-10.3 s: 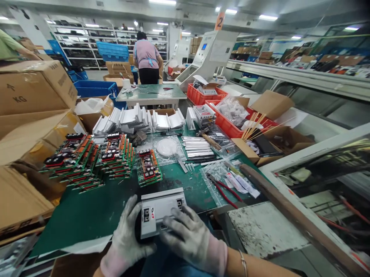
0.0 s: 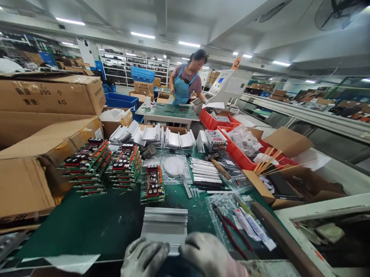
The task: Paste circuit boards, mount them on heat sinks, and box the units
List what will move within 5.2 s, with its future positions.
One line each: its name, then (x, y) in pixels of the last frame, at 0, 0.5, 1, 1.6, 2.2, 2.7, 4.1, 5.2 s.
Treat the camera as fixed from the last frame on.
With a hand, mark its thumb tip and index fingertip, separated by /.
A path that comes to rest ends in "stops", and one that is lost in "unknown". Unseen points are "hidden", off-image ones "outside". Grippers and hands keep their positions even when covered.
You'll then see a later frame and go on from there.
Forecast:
green circuit board with red components: (153, 181) (153, 181) (153, 181) (153, 181) (153, 181) (152, 180) (139, 177) (156, 190)
flat metal paste spatula: (187, 189) (187, 189) (187, 189) (187, 189) (187, 189) (187, 190) (187, 158) (186, 188)
thin black strip: hidden (208, 250) (201, 249) (180, 246) hidden hidden hidden hidden
right hand: (187, 251)/(182, 246) (230, 256)/(221, 253) (223, 252)/(215, 251) (199, 252)/(190, 245) (195, 234)/(190, 234) (184, 182)/(180, 186) (184, 155)/(184, 161) (189, 186)/(184, 184)

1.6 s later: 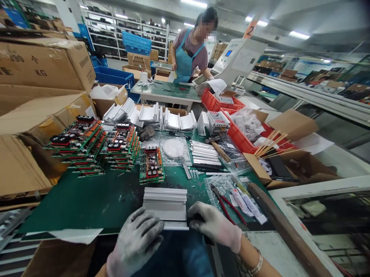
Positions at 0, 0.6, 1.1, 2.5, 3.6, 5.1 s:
green circuit board with red components: (152, 162) (152, 162) (150, 161) (135, 159) (154, 172) (150, 178)
flat metal paste spatula: (187, 170) (187, 170) (186, 171) (187, 140) (190, 170) (189, 166)
left hand: (159, 230)/(163, 226) (154, 204)/(157, 196) (149, 183)/(155, 170) (131, 174)/(131, 171) (149, 192)/(146, 186) (140, 197)/(139, 191)
right hand: (196, 226)/(188, 220) (192, 211)/(188, 211) (183, 164)/(179, 167) (184, 136)/(184, 143) (191, 168)/(185, 166) (195, 161)/(190, 158)

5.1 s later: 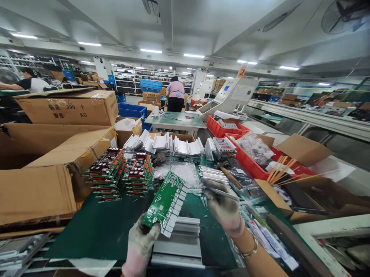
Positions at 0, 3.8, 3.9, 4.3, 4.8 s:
green circuit board with red components: (166, 202) (129, 236) (129, 237) (129, 239) (132, 242)
flat metal paste spatula: (202, 192) (200, 201) stops
narrow metal clamp bar: hidden hidden hidden (224, 187) (231, 245)
left hand: (159, 222)/(156, 216) (110, 238)/(111, 245) (111, 238)/(111, 245) (115, 233)/(108, 248) (121, 232)/(107, 248)
right hand: (207, 187)/(203, 184) (213, 185)/(215, 181) (213, 185)/(215, 181) (223, 186)/(219, 183) (228, 259)/(227, 249)

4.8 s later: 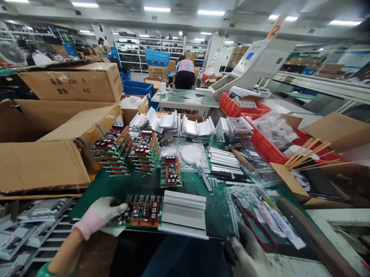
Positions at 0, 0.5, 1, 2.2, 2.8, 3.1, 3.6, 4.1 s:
aluminium heat sink: (184, 214) (184, 213) (183, 213) (187, 218) (189, 212) (179, 205) (179, 204) (177, 203)
green circuit board with red components: (139, 211) (141, 208) (141, 208) (143, 216) (168, 217) (176, 217) stops
narrow metal clamp bar: (234, 221) (216, 235) (217, 235) (218, 240) (210, 241) (207, 241) (210, 213) (206, 208)
left hand: (128, 202)/(117, 213) (130, 202)/(121, 209) (132, 202)/(123, 208) (132, 208)/(124, 215) (154, 233)/(147, 221) (158, 226)/(155, 213) (161, 222)/(161, 202) (159, 223)/(158, 204)
right hand: (230, 232)/(229, 223) (206, 234)/(201, 224) (205, 236)/(201, 224) (209, 238)/(207, 232) (205, 241)/(203, 225) (201, 239)/(197, 223) (220, 221)/(210, 205) (216, 216)/(206, 202)

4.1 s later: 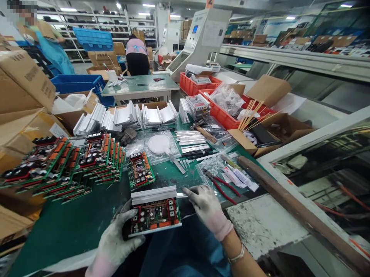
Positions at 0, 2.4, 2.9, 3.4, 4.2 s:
aluminium heat sink: (155, 202) (166, 198) (166, 198) (166, 198) (161, 194)
green circuit board with red components: (154, 215) (151, 230) (151, 230) hidden hidden
grey controller cover: hidden hidden outside (166, 226) (158, 214)

